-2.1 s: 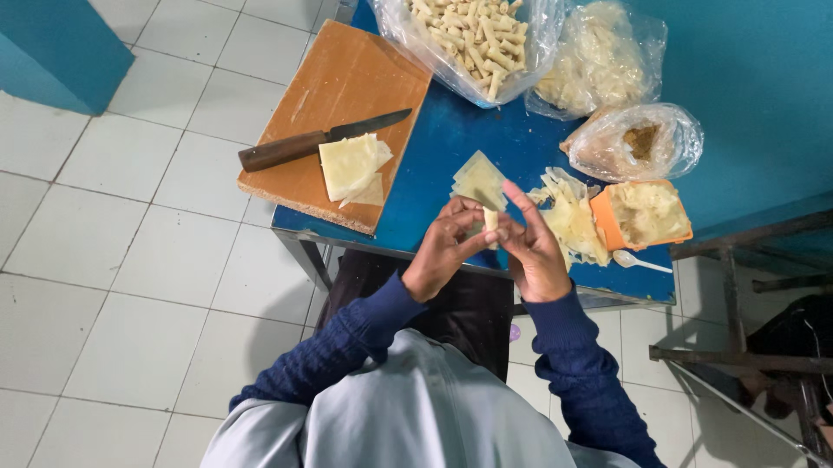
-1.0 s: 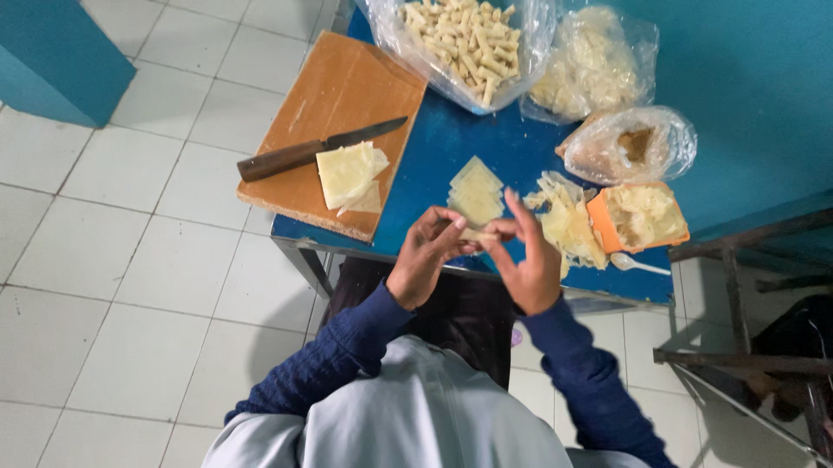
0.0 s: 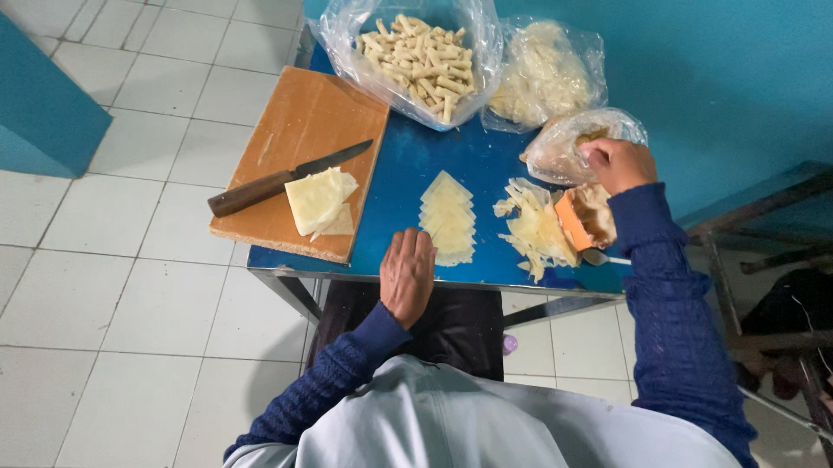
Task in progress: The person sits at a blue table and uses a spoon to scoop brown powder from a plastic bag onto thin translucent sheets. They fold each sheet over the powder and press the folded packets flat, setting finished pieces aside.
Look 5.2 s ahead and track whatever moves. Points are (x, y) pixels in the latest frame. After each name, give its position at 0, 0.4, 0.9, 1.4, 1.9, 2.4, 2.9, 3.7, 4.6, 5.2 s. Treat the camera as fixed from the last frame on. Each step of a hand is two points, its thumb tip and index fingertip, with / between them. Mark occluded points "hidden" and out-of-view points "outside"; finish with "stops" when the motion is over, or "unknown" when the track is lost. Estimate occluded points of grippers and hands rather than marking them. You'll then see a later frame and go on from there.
white plastic spoon: hidden (602, 184) (607, 194) (629, 188) (646, 199) (488, 294) (479, 311) (599, 196) (547, 197) (547, 197)
thin translucent pastry sheet: (450, 244) (450, 244) (450, 244) (450, 244) (450, 244) (450, 244) (450, 244) (450, 244) (437, 328) (443, 308)
left hand: (433, 249)/(427, 247) (432, 312)/(426, 313) (436, 311)/(433, 306) (445, 305)/(444, 296) (444, 313)/(442, 303) (436, 322)/(434, 306) (442, 322)/(434, 299) (439, 342)/(438, 312) (433, 351)/(428, 324) (434, 312)/(432, 310)
right hand: (586, 153)/(584, 149) (628, 191)/(624, 190) (628, 206)/(627, 204) (656, 196)/(655, 194) (689, 224)/(689, 216) (526, 313)/(525, 308) (520, 337)/(512, 336) (617, 234)/(615, 217) (459, 339)/(452, 328) (454, 310)/(453, 304)

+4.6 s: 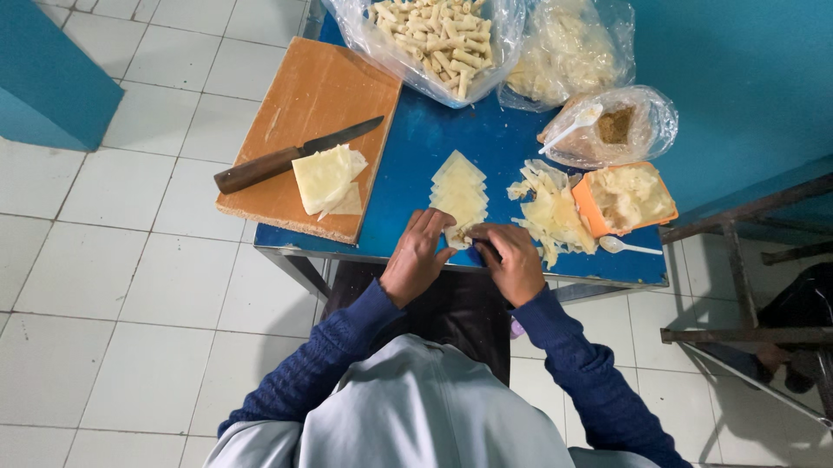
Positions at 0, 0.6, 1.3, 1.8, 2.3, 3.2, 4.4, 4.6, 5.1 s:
white plastic spoon: (573, 127) (573, 127) (573, 127) (573, 127) (573, 127) (552, 117) (618, 137) (637, 134) (554, 157)
thin translucent pastry sheet: (458, 235) (464, 218) (456, 215) (449, 211) (445, 182) hidden hidden hidden hidden
left hand: (455, 252)/(451, 224) (455, 217)/(454, 215) (450, 208)/(449, 207) (435, 206)/(437, 200) (420, 212)/(412, 192) (418, 211)/(409, 195) (427, 225)/(417, 216) (429, 223)/(421, 218) (431, 219)/(426, 219)
right hand: (479, 243)/(473, 231) (475, 216)/(474, 210) (462, 218)/(464, 210) (468, 227)/(456, 206) (468, 193)/(435, 155) (529, 146)/(515, 138) (638, 124)/(642, 128) (665, 128)/(666, 137) (597, 164)/(591, 161)

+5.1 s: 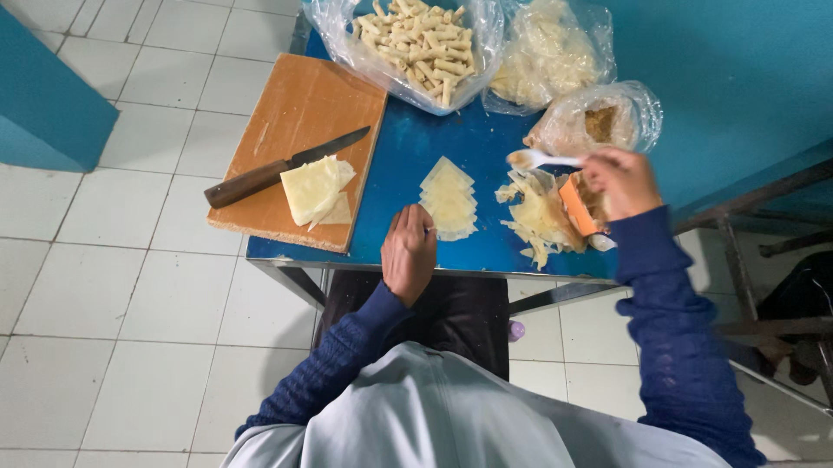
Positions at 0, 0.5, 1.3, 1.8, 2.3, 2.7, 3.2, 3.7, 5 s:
white plastic spoon: (549, 160) (474, 219) (622, 132) hidden hidden hidden hidden hidden hidden
left hand: (428, 224)/(422, 224) (428, 227)/(423, 221) (439, 239)/(431, 216) (439, 247)/(437, 216) (438, 247)/(435, 218) (441, 245)/(440, 222) (442, 213)/(441, 213) (441, 224)/(438, 222) (428, 211)/(427, 208)
right hand: (590, 165)/(584, 162) (498, 217)/(501, 218) (650, 159)/(646, 153) (467, 231)/(476, 224) (461, 234)/(454, 220) (456, 218)/(461, 215) (458, 224)/(455, 218) (454, 225)/(451, 219) (435, 217)/(441, 214)

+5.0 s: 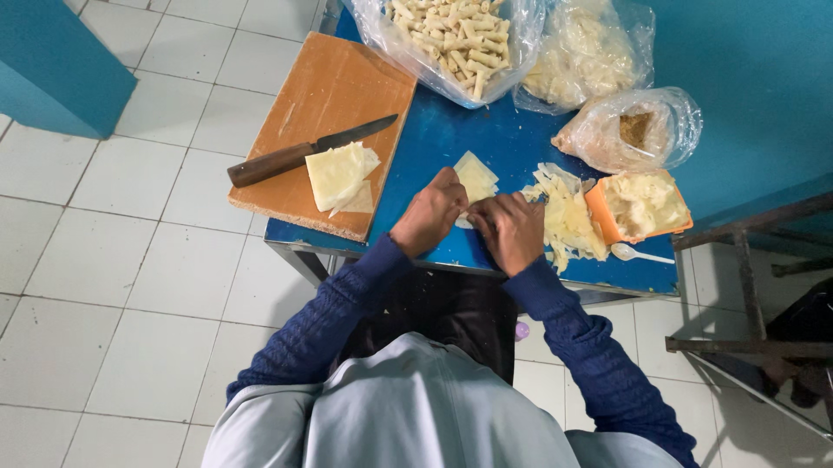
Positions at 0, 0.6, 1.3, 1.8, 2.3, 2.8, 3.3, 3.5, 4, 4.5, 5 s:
white plastic spoon: hidden hidden hidden hidden (628, 142) (624, 141) (631, 131) (644, 133) (556, 200) (498, 219) (493, 222)
thin translucent pastry sheet: (466, 213) (472, 205) (472, 179) hidden hidden hidden hidden hidden hidden hidden hidden
left hand: (461, 209)/(461, 205) (460, 208)/(456, 194) (448, 211)/(437, 196) (444, 210)/(433, 196) (442, 215)/(432, 206) (438, 216)/(428, 206) (441, 216)/(433, 208) (441, 213)/(435, 208) (451, 216)/(446, 215) (450, 218)/(444, 206) (451, 216)/(447, 199)
right hand: (469, 215)/(475, 213) (478, 210)/(477, 202) (468, 192)/(470, 145) (591, 43)/(602, 10) (647, 147)/(644, 144) (649, 143)/(648, 143) (655, 135)/(657, 132) (673, 141)/(673, 139) (584, 215)/(590, 215) (523, 231)/(524, 229) (517, 241)/(514, 240)

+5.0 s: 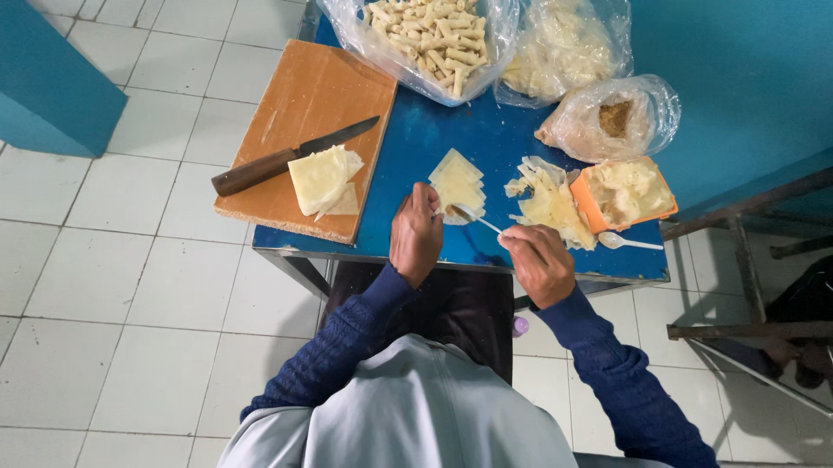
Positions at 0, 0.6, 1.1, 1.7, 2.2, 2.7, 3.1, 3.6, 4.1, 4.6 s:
white plastic spoon: (482, 221) (625, 166) hidden hidden hidden hidden hidden hidden hidden hidden
left hand: (438, 216)/(432, 199) (448, 208)/(446, 192) (452, 221)/(450, 195) (444, 222)/(444, 191) (442, 215)/(442, 190) (444, 212)/(452, 195) (456, 223)/(470, 201) (461, 224)/(467, 212) (460, 229)/(472, 207) (458, 229)/(472, 207)
right hand: (509, 239)/(506, 238) (650, 189)/(644, 194) (606, 170)/(594, 151) (479, 202)/(484, 200) (457, 206)/(464, 206) (474, 198)/(469, 192) (484, 212)/(494, 198) (542, 188)/(543, 187) (487, 214)/(492, 206) (485, 209)/(482, 197)

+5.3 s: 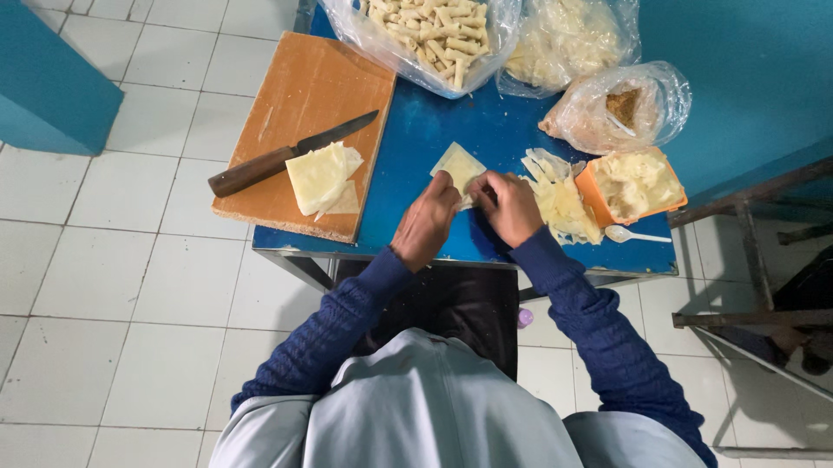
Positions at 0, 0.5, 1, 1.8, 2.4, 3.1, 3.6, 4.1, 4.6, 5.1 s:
thin translucent pastry sheet: (466, 198) (461, 199) (460, 199) (459, 190) (450, 171) (454, 192) (464, 223) (460, 221) (503, 1) hidden
left hand: (457, 206)/(457, 198) (450, 202)/(453, 196) (451, 197)/(451, 192) (437, 213)/(439, 189) (430, 225)/(439, 198) (451, 205)/(458, 183) (451, 210)/(451, 212) (442, 212)/(438, 214) (437, 206)/(418, 190) (441, 200)/(428, 185)
right hand: (472, 192)/(473, 188) (469, 207)/(466, 196) (466, 198)/(467, 192) (478, 195)/(458, 172) (453, 177)/(446, 132) (471, 199)/(476, 150) (461, 229)/(495, 180) (466, 226)/(476, 169) (593, 24)/outside (506, 101)/(508, 81)

